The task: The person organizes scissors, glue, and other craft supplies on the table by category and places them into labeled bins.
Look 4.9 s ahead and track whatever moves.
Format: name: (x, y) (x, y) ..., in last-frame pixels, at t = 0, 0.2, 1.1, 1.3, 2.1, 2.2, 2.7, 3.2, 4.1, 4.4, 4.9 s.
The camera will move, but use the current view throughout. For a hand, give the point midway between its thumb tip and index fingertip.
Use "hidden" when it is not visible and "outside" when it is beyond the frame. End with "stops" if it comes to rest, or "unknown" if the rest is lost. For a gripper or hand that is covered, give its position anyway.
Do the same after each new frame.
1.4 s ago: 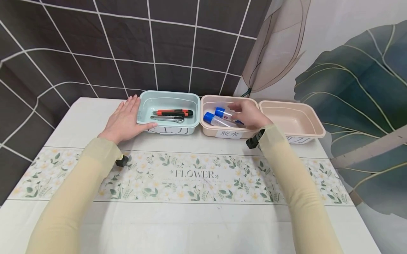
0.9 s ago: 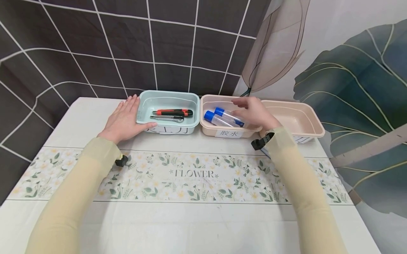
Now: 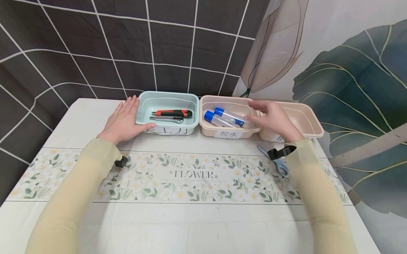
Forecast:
right hand: (250, 110) (252, 113) (260, 126) (262, 129) (265, 137) (266, 138) (271, 146) (278, 152) (284, 164) stops

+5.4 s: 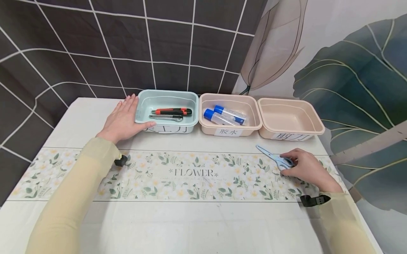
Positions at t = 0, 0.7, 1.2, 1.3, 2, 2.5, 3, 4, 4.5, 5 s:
light blue scissors: (275, 157) (274, 157) (273, 157) (273, 156) (276, 146) (282, 132) (289, 117) (281, 124) stops
right hand: (284, 165) (283, 165) (282, 164) (281, 162) (286, 154) (291, 140) (297, 124) (293, 108) (289, 97) (272, 93)

